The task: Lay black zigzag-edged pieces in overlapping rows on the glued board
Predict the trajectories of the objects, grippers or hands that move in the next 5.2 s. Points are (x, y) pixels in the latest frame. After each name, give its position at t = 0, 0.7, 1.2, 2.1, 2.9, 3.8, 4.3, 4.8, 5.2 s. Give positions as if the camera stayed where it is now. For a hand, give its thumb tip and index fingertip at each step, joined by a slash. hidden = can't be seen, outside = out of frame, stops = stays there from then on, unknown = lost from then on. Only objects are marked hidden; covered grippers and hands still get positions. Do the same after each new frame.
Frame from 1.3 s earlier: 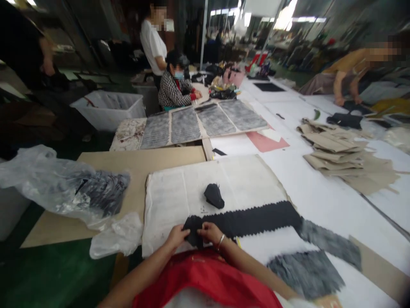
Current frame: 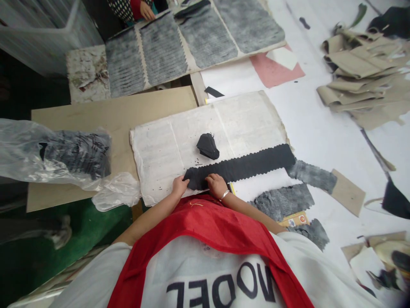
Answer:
small bunch of black zigzag-edged pieces: (194, 179) (192, 179) (191, 180) (189, 180) (187, 181) stops
left hand: (188, 180)/(189, 179) (187, 181)/(187, 180) (186, 181)/(186, 181) (184, 182)/(183, 182) (183, 182)/(182, 182) (182, 184)/(180, 182) stops
right hand: (208, 182)/(205, 180) (204, 186)/(199, 182) (202, 185)/(199, 182) (201, 186)/(196, 182) (197, 186)/(192, 182) (196, 187)/(192, 184) (195, 187)/(191, 184) stops

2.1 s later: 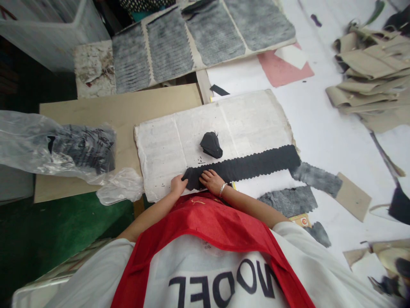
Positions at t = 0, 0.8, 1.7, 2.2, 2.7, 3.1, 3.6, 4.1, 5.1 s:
left hand: (187, 180)/(186, 180) (185, 180)/(184, 180) (184, 182)/(182, 180) (184, 182)/(181, 180) (185, 183)/(183, 182) (185, 183)/(182, 182) (182, 182)/(181, 182) (181, 183)/(179, 184) (186, 186)/(190, 182)
right hand: (203, 184)/(199, 180) (200, 184)/(195, 180) (198, 185)/(195, 182) (197, 185)/(193, 182) stops

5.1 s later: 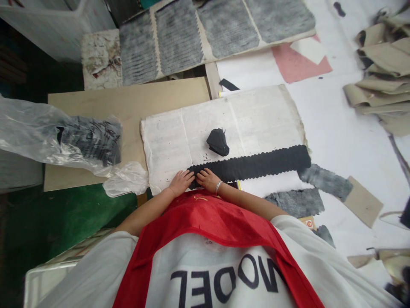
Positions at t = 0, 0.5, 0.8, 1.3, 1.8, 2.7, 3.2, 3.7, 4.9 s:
stack of black fabric pieces: (218, 141) (218, 141) (218, 141) (218, 141) (218, 141) (219, 138) (219, 136) (220, 136) (191, 111)
left hand: (191, 183)/(195, 179) (189, 183)/(193, 179) (188, 184)/(193, 178) (187, 185)/(191, 176) (185, 185)/(190, 179) (216, 137)/(212, 135) (218, 140)/(217, 138) (216, 134)/(214, 135) (187, 110)/(186, 104)
right hand: (199, 183)/(196, 181) (200, 183)/(195, 181) (200, 183)/(196, 180) (200, 182)/(196, 177) (204, 181)/(200, 178) (224, 144)/(227, 141) (221, 141)/(223, 139) (218, 139)/(217, 141) (198, 109)/(193, 116)

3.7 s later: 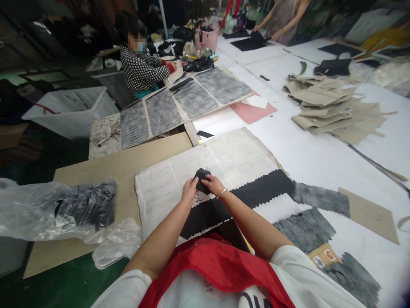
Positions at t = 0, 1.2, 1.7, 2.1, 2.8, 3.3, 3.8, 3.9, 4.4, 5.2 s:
stack of black fabric pieces: (202, 178) (170, 166) (211, 177) (258, 170) (243, 169) (240, 174) (249, 171) (245, 172) (248, 172) (243, 170)
left hand: (197, 177)/(198, 177) (166, 167)/(166, 162) (212, 175)/(211, 174) unknown
right hand: (201, 181)/(201, 182) (175, 165)/(173, 169) (216, 173)/(215, 176) (284, 168)/(268, 168) (245, 170)/(248, 172) (240, 173)/(240, 174) (251, 163)/(243, 166) (248, 165)/(242, 167) (249, 164)/(243, 166) (245, 168)/(243, 172)

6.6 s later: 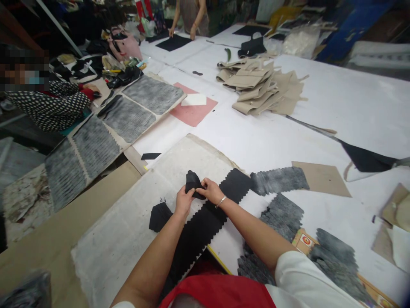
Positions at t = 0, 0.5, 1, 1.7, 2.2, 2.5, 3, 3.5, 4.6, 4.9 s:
stack of black fabric pieces: (194, 184) (195, 177) (189, 179) (192, 178) (182, 176) (183, 177) (188, 179) (190, 182) (194, 179) (196, 181)
left hand: (196, 187)/(194, 185) (195, 181)/(194, 177) (191, 183)/(187, 175) (192, 180)/(191, 176) (182, 177)/(181, 172) (188, 180)/(177, 173) (184, 176)/(185, 172) (189, 185)/(189, 182) (195, 179)/(195, 177) (195, 182)/(195, 180)
right hand: (197, 189)/(204, 188) (200, 181)/(197, 179) (199, 184)/(194, 180) (198, 181)/(194, 177) (196, 165)/(189, 171) (202, 165)/(192, 166) (188, 180)/(192, 182) (190, 180)/(193, 185) (196, 180)/(201, 179) (199, 180)/(205, 180)

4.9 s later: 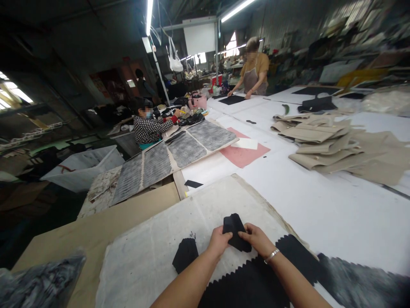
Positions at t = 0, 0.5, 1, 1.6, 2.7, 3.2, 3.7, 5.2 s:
stack of black fabric pieces: (236, 233) (242, 232) (255, 222) (268, 220) (265, 218) (265, 219) (265, 219) (262, 217)
left hand: (236, 234)/(235, 231) (242, 234)/(239, 230) (254, 227)/(253, 221) (265, 223)/(265, 218) (262, 224)/(263, 218) (262, 224)/(263, 218) (262, 224)/(262, 218) (261, 219)/(261, 220)
right hand: (240, 233)/(248, 236) (245, 235)/(253, 236) (259, 226)/(264, 226) (282, 219)/(280, 220) (280, 219)/(279, 219) (280, 220)/(280, 218) (278, 222)/(279, 221) (261, 234)/(259, 220)

